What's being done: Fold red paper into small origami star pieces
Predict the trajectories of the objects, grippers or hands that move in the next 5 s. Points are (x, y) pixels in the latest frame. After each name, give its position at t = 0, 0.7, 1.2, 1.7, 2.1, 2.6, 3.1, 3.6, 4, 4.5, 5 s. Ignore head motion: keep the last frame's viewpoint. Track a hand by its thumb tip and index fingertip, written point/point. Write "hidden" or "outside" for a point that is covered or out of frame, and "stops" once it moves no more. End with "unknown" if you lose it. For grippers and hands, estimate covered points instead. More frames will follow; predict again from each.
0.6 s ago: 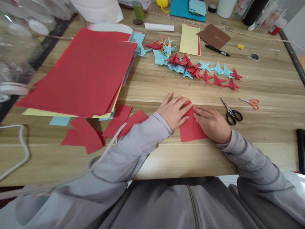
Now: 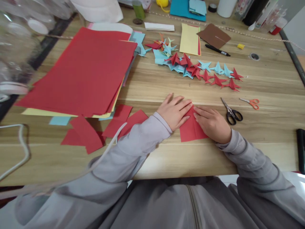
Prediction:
left hand: (189, 116)/(193, 105) (189, 117)/(192, 106) (190, 116)/(194, 105) (193, 118)/(193, 106) (194, 117)/(194, 105) (195, 116)/(195, 106) (195, 116)/(195, 105) (195, 115)/(196, 103) (196, 115)/(195, 104) (194, 118)/(194, 113) (193, 119)/(192, 115)
right hand: (198, 119)/(192, 116) (198, 119)/(192, 116) (198, 119)/(192, 116) (197, 118)/(192, 117) (197, 118)/(192, 117) (196, 121)/(193, 119) (206, 139)/(203, 136) (204, 132)/(203, 130) (203, 129)/(201, 120) (192, 123)/(192, 107) (188, 123)/(188, 100)

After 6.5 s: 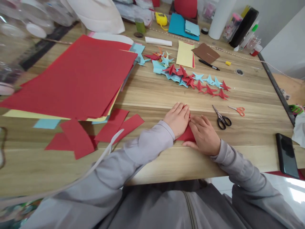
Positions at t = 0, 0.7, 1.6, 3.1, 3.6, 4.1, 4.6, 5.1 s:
folded red paper piece: (188, 131) (187, 132) (185, 126) (188, 129) stops
left hand: (189, 118)/(190, 110) (190, 119)/(189, 109) (189, 113)/(187, 101) (184, 119)/(184, 119) (186, 117)/(187, 113) (187, 120)/(188, 115) stops
right hand: (181, 146)/(186, 122) (181, 147)/(187, 123) (184, 153)/(190, 131) (186, 113)/(184, 115) (187, 112)/(183, 109) (187, 113)/(184, 104) (188, 111)/(184, 106) (188, 110)/(185, 105)

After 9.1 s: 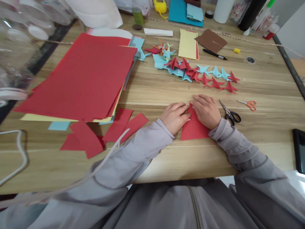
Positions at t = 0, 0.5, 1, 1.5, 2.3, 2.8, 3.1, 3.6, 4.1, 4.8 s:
left hand: (191, 119)/(190, 115) (189, 119)/(189, 111) (189, 118)/(189, 112) (190, 116)/(190, 111) (191, 126)/(192, 116) (186, 142)/(185, 134) (181, 145)/(179, 143) (190, 109)/(190, 105) (191, 111)/(190, 108) (192, 112)/(191, 109)

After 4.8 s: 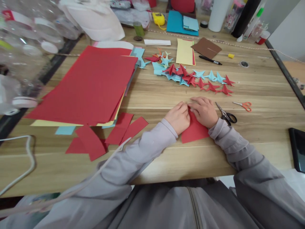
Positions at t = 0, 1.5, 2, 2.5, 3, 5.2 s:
folded red paper piece: (193, 129) (192, 124) (192, 135) (193, 133) (195, 132) (174, 93)
left hand: (190, 114)/(189, 112) (195, 114)/(191, 105) (202, 120)/(193, 124) (202, 116)/(192, 121) (195, 114)/(193, 120) unknown
right hand: (192, 108)/(187, 104) (192, 105)/(191, 101) (192, 105)/(197, 115) (191, 106)/(196, 113) (195, 104)/(200, 111) (191, 109)/(192, 112)

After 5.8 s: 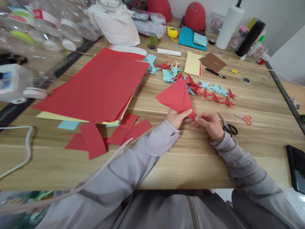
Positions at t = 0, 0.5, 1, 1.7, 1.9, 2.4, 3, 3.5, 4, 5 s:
folded red paper piece: (178, 98) (180, 99) (184, 97) (193, 94) (193, 94) (189, 98) (187, 98) (187, 96) (193, 102) (186, 101)
left hand: (195, 110)/(191, 111) (191, 104)/(190, 107) (200, 119)/(193, 118) (196, 115)/(191, 113) (194, 112)/(189, 110) (179, 100)/(175, 99) (173, 95)/(170, 95) (192, 107)/(187, 109) (197, 112)/(189, 117) (198, 113)/(194, 116)
right hand: (194, 118)/(194, 121) (193, 121)/(194, 124) (196, 117)/(196, 121) (192, 119)/(196, 122) (192, 120)/(196, 123) (190, 123)/(195, 126) (191, 124)/(195, 126) (196, 116)/(196, 119) (191, 121)/(192, 123) (192, 123)/(193, 125)

